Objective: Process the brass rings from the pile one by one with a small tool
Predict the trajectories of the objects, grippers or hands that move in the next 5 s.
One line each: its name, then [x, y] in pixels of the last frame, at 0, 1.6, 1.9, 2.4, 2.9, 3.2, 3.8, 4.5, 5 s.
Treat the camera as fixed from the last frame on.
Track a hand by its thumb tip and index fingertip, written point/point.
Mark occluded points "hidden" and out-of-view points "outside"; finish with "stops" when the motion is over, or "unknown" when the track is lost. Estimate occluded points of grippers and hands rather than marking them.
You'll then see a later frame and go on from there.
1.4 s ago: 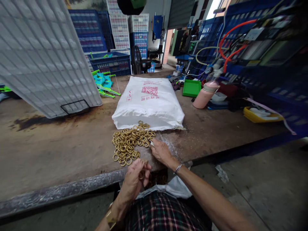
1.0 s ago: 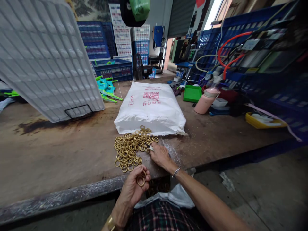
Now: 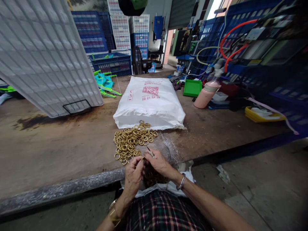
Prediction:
small white-handled knife: [151, 152] [139, 152] [140, 150] [149, 148] [148, 151] [147, 153] [144, 160] [143, 149] [145, 149]
handful of brass rings: hidden [135, 178] [132, 175] hidden hidden hidden hidden [134, 177] [131, 172]
brass ring: [143, 158] [138, 169] hidden hidden hidden hidden hidden hidden hidden
brass ring: hidden hidden hidden [142, 155] [139, 157] [140, 160] [139, 160] [137, 168] hidden
left hand: [144, 158]/[145, 160] [138, 163]/[139, 166] [133, 160]/[134, 165] [140, 162]/[141, 155] [140, 158]/[141, 162] [140, 158]/[140, 164] [139, 158]/[139, 164] [137, 162]/[139, 168] [133, 159]/[133, 163]
right hand: [145, 154]/[148, 159] [142, 155]/[138, 151] [143, 153]/[141, 152] [144, 154]/[143, 153] [142, 155]/[144, 159] [142, 156]/[144, 160] [146, 163]/[143, 163] [142, 151]/[142, 149] [144, 150]/[141, 149]

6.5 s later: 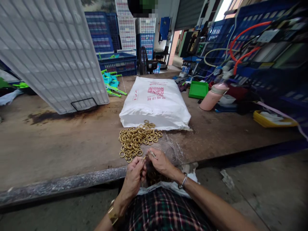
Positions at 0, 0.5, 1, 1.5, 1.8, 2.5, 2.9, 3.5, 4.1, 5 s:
small white-handled knife: [153, 154] [149, 160] [144, 152] [145, 150] [150, 154] [152, 152] [151, 158] [150, 148] [144, 146] [154, 152]
handful of brass rings: hidden hidden [141, 177] [135, 172] hidden hidden hidden hidden [136, 174] hidden
brass ring: [145, 158] [145, 159] [144, 167] hidden hidden hidden hidden hidden hidden hidden
brass ring: hidden hidden hidden hidden [144, 154] [146, 155] [147, 156] [151, 165] hidden hidden
left hand: [145, 158]/[144, 164] [145, 157]/[145, 163] [145, 162]/[146, 170] [136, 160]/[136, 163] [143, 154]/[142, 156] [147, 155]/[147, 161] [147, 155]/[146, 161] [149, 164]/[148, 171] [139, 161]/[140, 162] [146, 156]/[148, 158]
right hand: [148, 154]/[149, 159] [151, 163]/[148, 164] [146, 154]/[143, 151] [145, 152]/[143, 151] [147, 154]/[146, 155] [148, 153]/[149, 158] [151, 160]/[149, 162] [152, 152]/[151, 151] [148, 150]/[146, 147] [148, 151]/[147, 155]

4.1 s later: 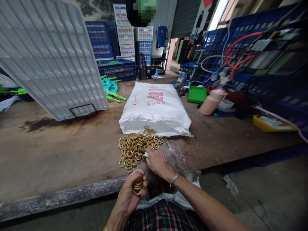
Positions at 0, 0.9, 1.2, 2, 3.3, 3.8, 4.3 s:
small white-handled knife: [145, 154] [155, 161] [155, 161] [149, 168] [147, 153] [156, 156] [159, 161]
brass ring: hidden [147, 163] [148, 166] [145, 169] hidden hidden hidden
left hand: [140, 171]/[142, 173] [148, 166]/[149, 167] [149, 166]/[150, 169] [146, 167]/[145, 174] [152, 186]/[151, 184] unknown
right hand: [148, 158]/[147, 155] [149, 160]/[149, 164] [149, 161]/[152, 167] [152, 171]/[148, 171] [149, 155]/[147, 153] [154, 157]/[151, 158] [155, 160]/[153, 162]

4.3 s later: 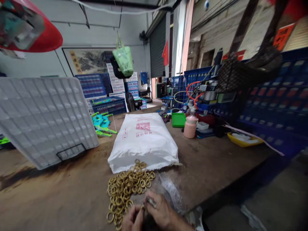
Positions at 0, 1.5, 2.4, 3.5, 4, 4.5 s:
small white-handled knife: [151, 202] [149, 212] [135, 193] [146, 198] [146, 207] [144, 213]
brass ring: [143, 207] [144, 212] [137, 221] hidden hidden hidden
right hand: [147, 202]/[145, 205] [154, 218]/[148, 215] [138, 193]/[135, 191] [140, 201]/[144, 211] [144, 208]/[144, 216] [147, 215]/[144, 217]

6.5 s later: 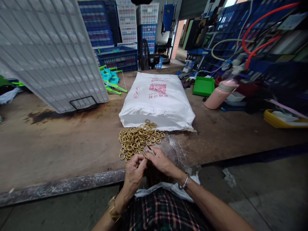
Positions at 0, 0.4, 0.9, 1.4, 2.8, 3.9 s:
small white-handled knife: [152, 151] [153, 152] [149, 156] [143, 144] [152, 146] [148, 153]
left hand: [147, 158]/[147, 163] [144, 156]/[145, 163] [147, 161]/[146, 169] [141, 159]/[143, 161] [148, 153]/[148, 155] [146, 154]/[146, 158]
right hand: [145, 153]/[149, 158] [149, 153]/[148, 158] [153, 159]/[149, 158] [146, 146]/[142, 142] [147, 146]/[150, 151] [154, 157]/[148, 156]

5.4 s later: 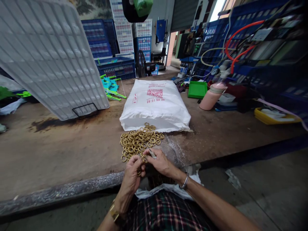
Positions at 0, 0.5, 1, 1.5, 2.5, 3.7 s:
handful of brass rings: [140, 171] [144, 172] [147, 174] [146, 171] [148, 181] hidden
brass ring: [144, 158] [146, 160] [148, 159] [148, 157] [151, 165] hidden
left hand: [143, 158]/[141, 160] [146, 160]/[146, 163] [149, 158]/[149, 163] [148, 157]/[148, 162] [150, 164]/[150, 172] [145, 158]/[144, 164]
right hand: [145, 157]/[144, 158] [148, 154]/[150, 162] [149, 155]/[150, 159] [149, 153]/[150, 159] [153, 158]/[149, 156] [148, 156]/[148, 160]

